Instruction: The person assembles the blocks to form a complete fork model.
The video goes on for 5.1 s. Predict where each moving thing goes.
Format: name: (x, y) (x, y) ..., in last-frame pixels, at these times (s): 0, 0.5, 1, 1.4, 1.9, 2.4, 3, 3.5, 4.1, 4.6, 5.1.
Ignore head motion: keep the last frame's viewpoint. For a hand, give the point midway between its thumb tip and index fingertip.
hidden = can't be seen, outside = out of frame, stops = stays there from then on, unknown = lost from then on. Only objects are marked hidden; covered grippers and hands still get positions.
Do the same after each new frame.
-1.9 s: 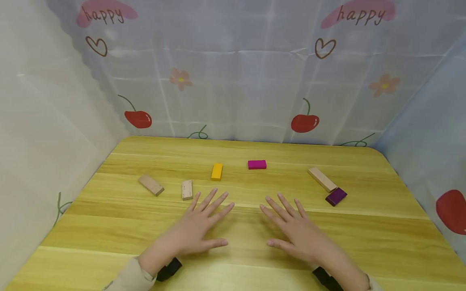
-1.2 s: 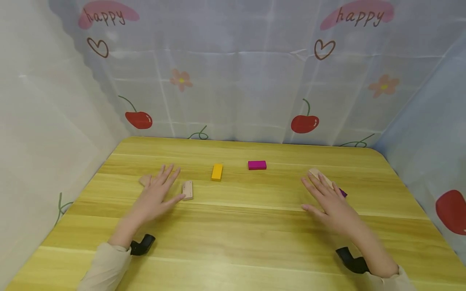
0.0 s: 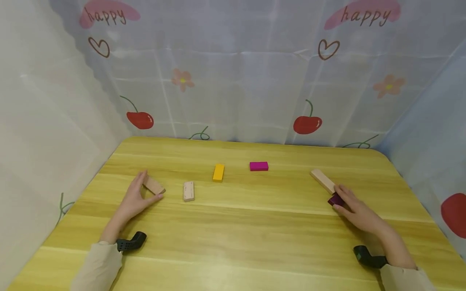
long natural wood block: (154, 186) (153, 186) (154, 186) (154, 186) (172, 182) (216, 193) (246, 209) (249, 213) stops
left hand: (155, 183) (155, 183) (155, 186) (154, 186) (174, 183) (218, 193) (249, 210) (253, 213) stops

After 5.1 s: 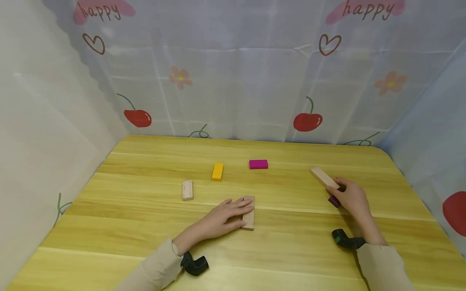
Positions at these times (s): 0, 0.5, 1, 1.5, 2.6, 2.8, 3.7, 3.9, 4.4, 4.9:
long natural wood block: (325, 179) (327, 176) (334, 171) (294, 168) (249, 188) stops
right hand: (333, 184) (336, 182) (341, 177) (303, 174) (258, 188) (258, 189) unknown

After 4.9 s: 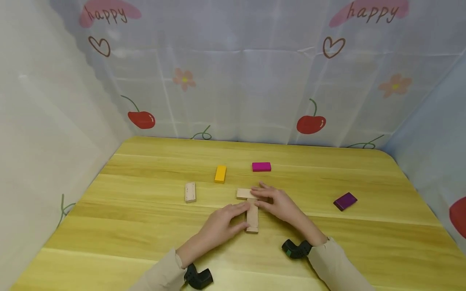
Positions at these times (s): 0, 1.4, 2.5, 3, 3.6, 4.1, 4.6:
short pale wood block: (191, 192) (190, 191) (246, 239) (246, 244) (248, 245) (250, 246) (253, 246)
left hand: (251, 212) (192, 191) (249, 239) (249, 243) (248, 243) unknown

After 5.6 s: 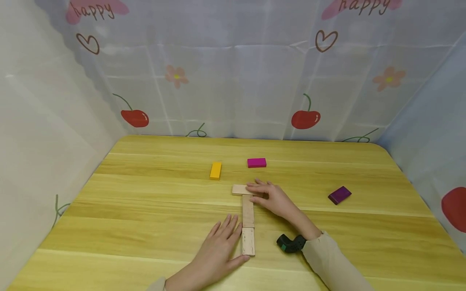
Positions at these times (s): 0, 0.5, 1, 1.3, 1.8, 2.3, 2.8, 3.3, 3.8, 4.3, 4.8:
dark purple block: (339, 195) (339, 195) (339, 195) (339, 195) (339, 195) (339, 195) (338, 195) (333, 193) (325, 189) (294, 182) (270, 177)
left hand: (248, 240) (249, 213) (251, 213) unknown
right hand: (250, 193) (251, 193) (251, 193) (273, 182) (335, 181) (343, 192) (341, 195) (337, 194) (328, 189) (299, 182) (274, 177)

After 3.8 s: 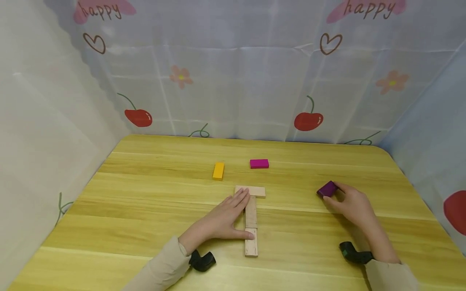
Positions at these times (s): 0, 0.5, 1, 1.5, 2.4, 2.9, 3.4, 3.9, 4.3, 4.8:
dark purple block: (328, 190) (297, 183) (274, 178) (271, 178) (267, 179) (264, 184) stops
right hand: (331, 191) (302, 183) (277, 178) unknown

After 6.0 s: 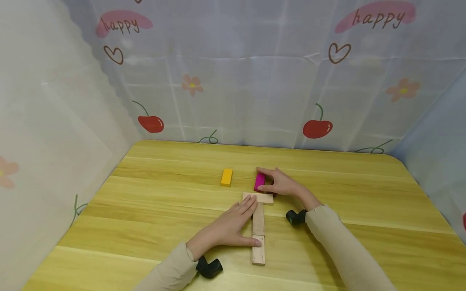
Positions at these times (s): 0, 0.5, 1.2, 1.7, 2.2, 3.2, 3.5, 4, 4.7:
right hand: (260, 178) (260, 178) (258, 181) (258, 181) (258, 181) (261, 212) (261, 219) stops

